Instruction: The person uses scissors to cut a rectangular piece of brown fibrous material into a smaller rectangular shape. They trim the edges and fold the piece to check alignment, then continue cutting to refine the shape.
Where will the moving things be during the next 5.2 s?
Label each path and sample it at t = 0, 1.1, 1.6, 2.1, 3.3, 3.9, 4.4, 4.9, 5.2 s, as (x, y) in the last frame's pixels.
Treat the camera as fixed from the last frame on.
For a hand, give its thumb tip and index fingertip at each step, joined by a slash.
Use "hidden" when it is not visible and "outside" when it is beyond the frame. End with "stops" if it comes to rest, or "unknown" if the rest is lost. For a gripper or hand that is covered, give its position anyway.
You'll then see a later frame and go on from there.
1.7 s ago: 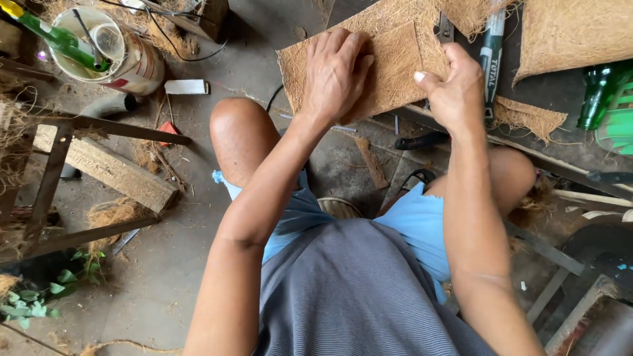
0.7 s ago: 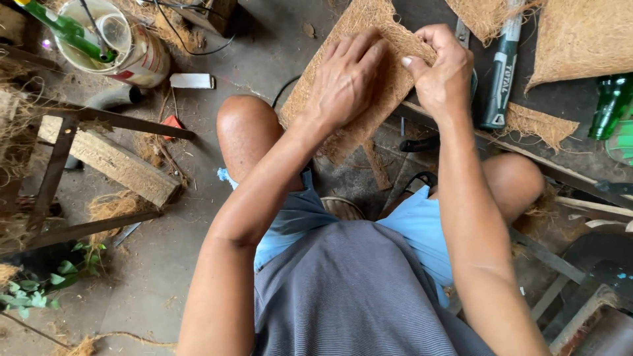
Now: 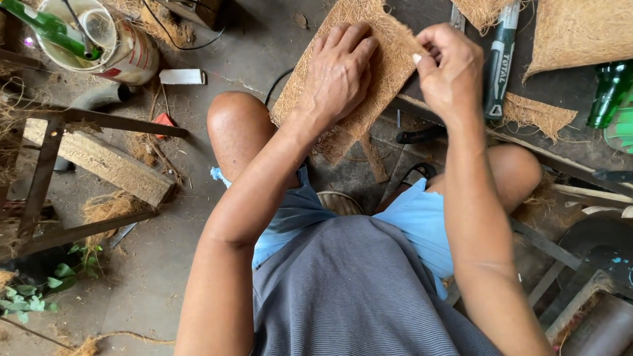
layered brown coconut fiber sheet: (348, 75) (344, 78) (348, 77) (345, 76) (355, 61) (383, 62) (392, 78) (407, 56) (405, 51)
left hand: (374, 56)/(374, 39) (335, 23)/outside (352, 18)/outside (385, 168)/(379, 164) (345, 96)/(330, 78) (344, 102)/(325, 64) (335, 95)/(345, 50) (319, 81)/(318, 66) (352, 102)/(347, 89)
right hand: (418, 54)/(420, 50) (409, 72)/(400, 71) (416, 71)/(408, 61) (397, 65)/(421, 27) (456, 100)/(460, 75) (398, 111)/(410, 98) (398, 120)/(403, 119) (399, 99)/(400, 96) (392, 96)/(396, 94)

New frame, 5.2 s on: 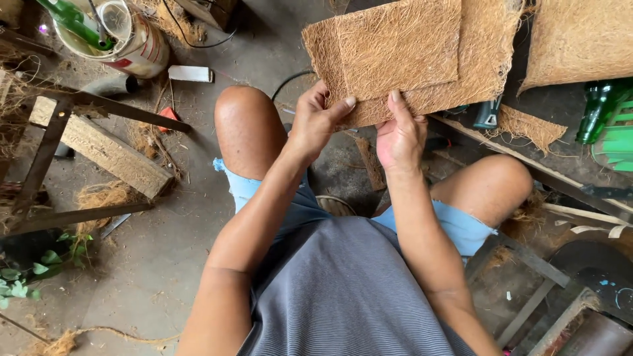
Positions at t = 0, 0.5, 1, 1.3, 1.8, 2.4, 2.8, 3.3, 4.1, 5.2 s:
layered brown coconut fiber sheet: (408, 54) (374, 60) (374, 61) (374, 62) (374, 61) (374, 62) (374, 62) (374, 62) (379, 66) (391, 81)
left hand: (355, 99)/(351, 87) (333, 94)/(324, 73) (329, 96)/(325, 74) (330, 101)/(325, 75) (334, 103)/(325, 73) (327, 96)/(326, 81) (328, 97)/(326, 83) (328, 97)/(328, 83) (335, 109)/(330, 92) (332, 103)/(332, 65)
right hand: (393, 98)/(397, 96) (376, 145)/(373, 135) (380, 151)/(377, 141) (375, 155)/(372, 145) (372, 156)/(372, 143) (371, 159)/(368, 145) (369, 147)/(386, 101) (364, 133)/(380, 87) (363, 136)/(359, 136) (402, 119)/(414, 110)

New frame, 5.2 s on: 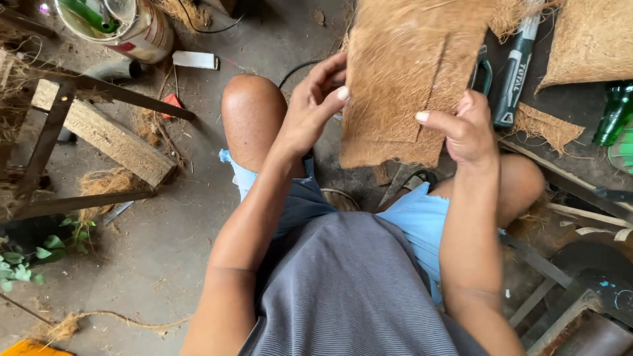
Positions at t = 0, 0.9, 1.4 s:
layered brown coconut fiber sheet: (408, 74) (378, 78) (366, 66)
left hand: (347, 95)/(347, 55) (364, 105)/(353, 119) (349, 94)/(333, 128)
right hand: (416, 114)/(430, 105) (428, 89)/(446, 49) (456, 78)/(479, 55)

